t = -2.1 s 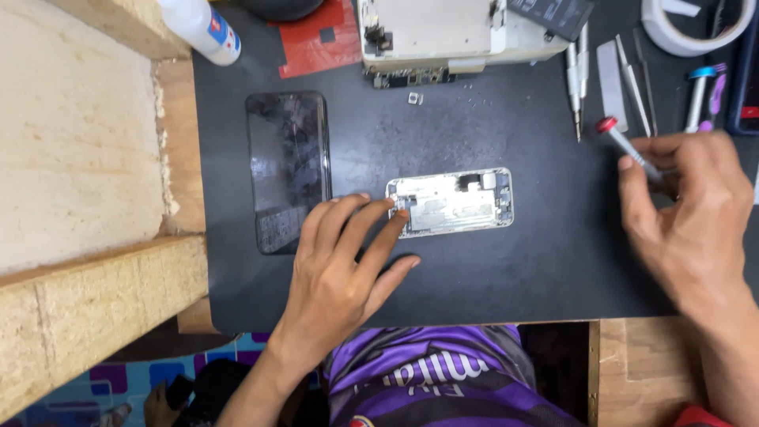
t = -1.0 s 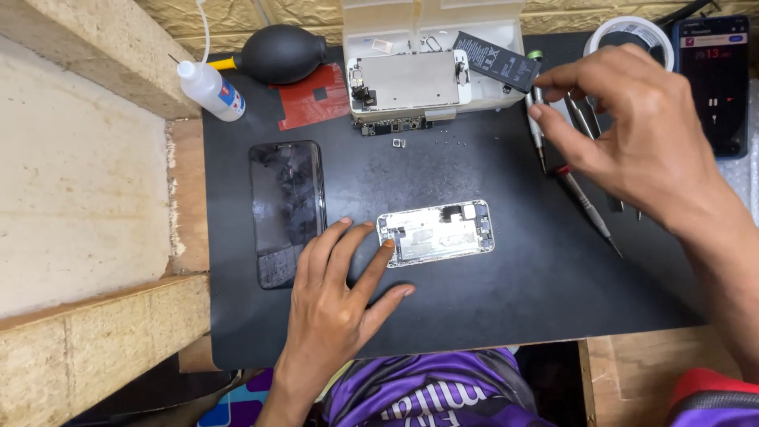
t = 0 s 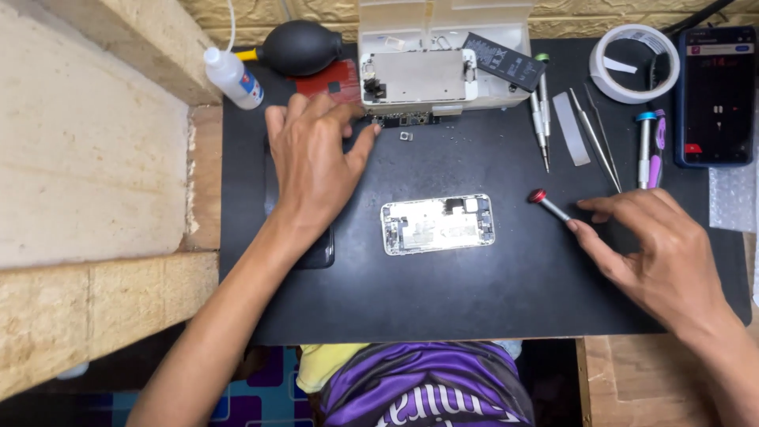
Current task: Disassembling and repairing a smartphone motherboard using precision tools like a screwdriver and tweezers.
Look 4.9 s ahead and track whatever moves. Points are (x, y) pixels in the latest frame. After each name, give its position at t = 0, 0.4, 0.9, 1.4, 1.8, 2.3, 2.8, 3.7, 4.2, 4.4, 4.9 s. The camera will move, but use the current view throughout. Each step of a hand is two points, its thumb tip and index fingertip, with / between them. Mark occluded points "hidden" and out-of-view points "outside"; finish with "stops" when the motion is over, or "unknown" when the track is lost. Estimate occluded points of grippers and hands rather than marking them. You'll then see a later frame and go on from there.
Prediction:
red-capped silver screwdriver: (565, 218) (581, 203) (614, 141) (610, 150) stops
smartphone motherboard: (401, 120) (412, 126) (413, 129) (435, 200) (428, 206) (426, 210) (425, 210) (423, 206) (424, 205) stops
left hand: (372, 126)/(358, 116) (379, 137)/(372, 136) (379, 134)/(375, 132) (388, 201)/(387, 209) (390, 208)/(389, 215) (390, 224)/(382, 227) (392, 234)/(384, 228) (391, 225)/(383, 228) (406, 229)/(403, 212) (407, 221)/(403, 207) (413, 208)/(407, 210)
right hand: (572, 224)/(578, 206) (582, 217)/(583, 207) (618, 149)/(624, 145) (528, 207)/(532, 194) (462, 210)/(464, 195) (457, 215)/(462, 206) (455, 211)/(462, 209) (453, 212)/(457, 209) (453, 212)/(455, 206) (456, 211)/(459, 202) (466, 205)/(474, 199)

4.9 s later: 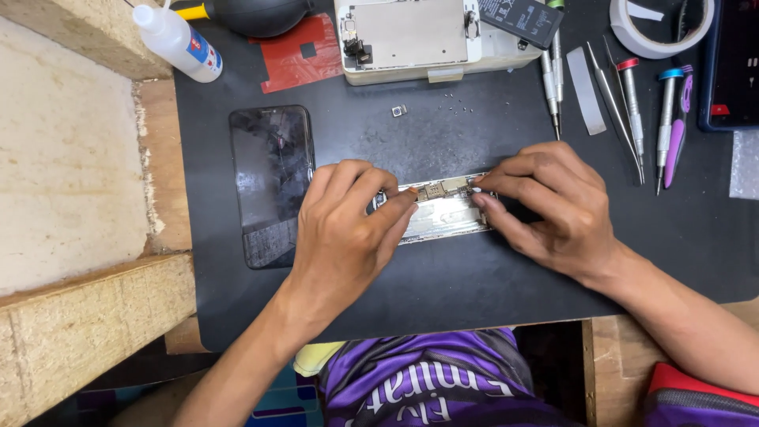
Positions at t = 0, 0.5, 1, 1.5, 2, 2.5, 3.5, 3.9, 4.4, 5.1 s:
left hand: (413, 197)/(406, 201) (413, 201)/(417, 198) (411, 204)/(418, 198) (411, 198)/(413, 195) (410, 198)/(414, 194) (411, 191)/(413, 191) (410, 194)/(413, 190) (409, 193)/(414, 192) (412, 193)/(411, 187) (410, 205)/(403, 175)
right hand: (474, 193)/(483, 185) (472, 197)/(478, 190) (468, 200)/(477, 194) (466, 198)/(478, 194) (466, 197)/(479, 194) (465, 198)/(469, 189) (460, 208)/(458, 199) (461, 195)/(468, 181) (463, 197)/(478, 196) (460, 197)/(470, 181)

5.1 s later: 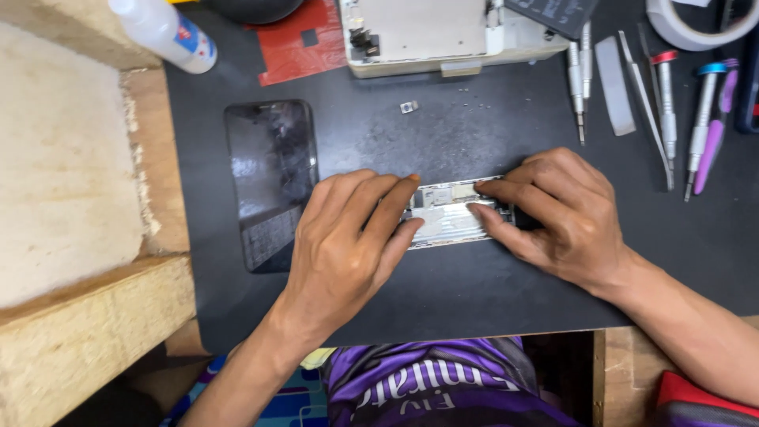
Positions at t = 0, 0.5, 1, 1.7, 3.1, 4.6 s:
left hand: (418, 213)/(411, 182) (391, 233)/(379, 203) (394, 219)/(386, 210) (395, 218)/(386, 220) (393, 212)/(394, 208) (398, 212)/(391, 214)

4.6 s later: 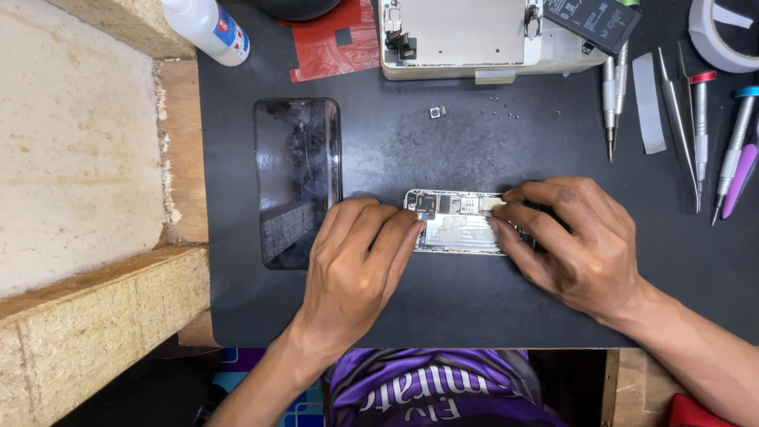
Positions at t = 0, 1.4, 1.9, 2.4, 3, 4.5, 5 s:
red-capped silver screwdriver: (700, 138) (700, 138) (700, 138) (700, 138) (714, 123) (518, 244) (497, 238)
right hand: (491, 215)/(504, 211) (499, 211)/(505, 201) (599, 163)/(607, 159) (703, 150)/(710, 151) (700, 122)/(706, 127) (519, 247)/(525, 231) (510, 242)/(501, 226)

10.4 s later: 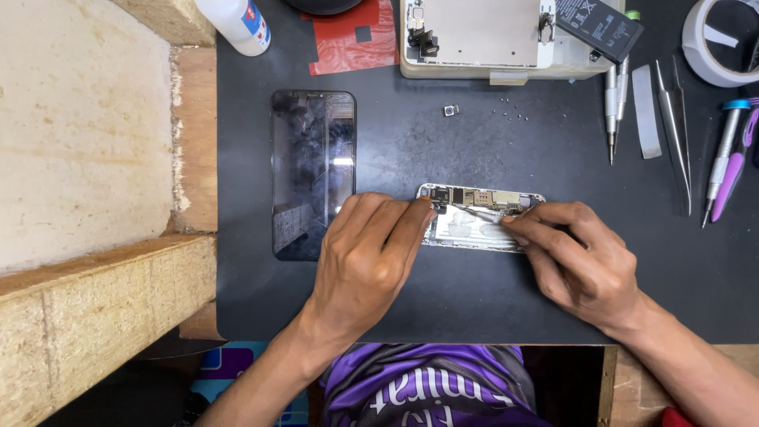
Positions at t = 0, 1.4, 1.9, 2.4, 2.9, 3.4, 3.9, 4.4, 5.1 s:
red-capped silver screwdriver: (508, 221) (540, 231) (523, 239) (543, 232) (585, 208) (570, 210) (569, 208) (550, 213) (545, 215)
smartphone motherboard: (477, 197) (479, 197) (478, 200) (489, 199) (499, 197) stops
left hand: (429, 208)/(426, 207) (432, 211)/(432, 210) (433, 212)/(436, 205) (473, 197)/(486, 193) (485, 201)/(485, 197) stops
right hand: (524, 228)/(514, 222) (534, 236)/(527, 200) (513, 228)/(503, 204) (524, 226)/(526, 201) (595, 211)/(589, 202) (588, 210)/(573, 197) (583, 209)/(576, 196) (562, 218)/(554, 202) (554, 217)/(549, 204)

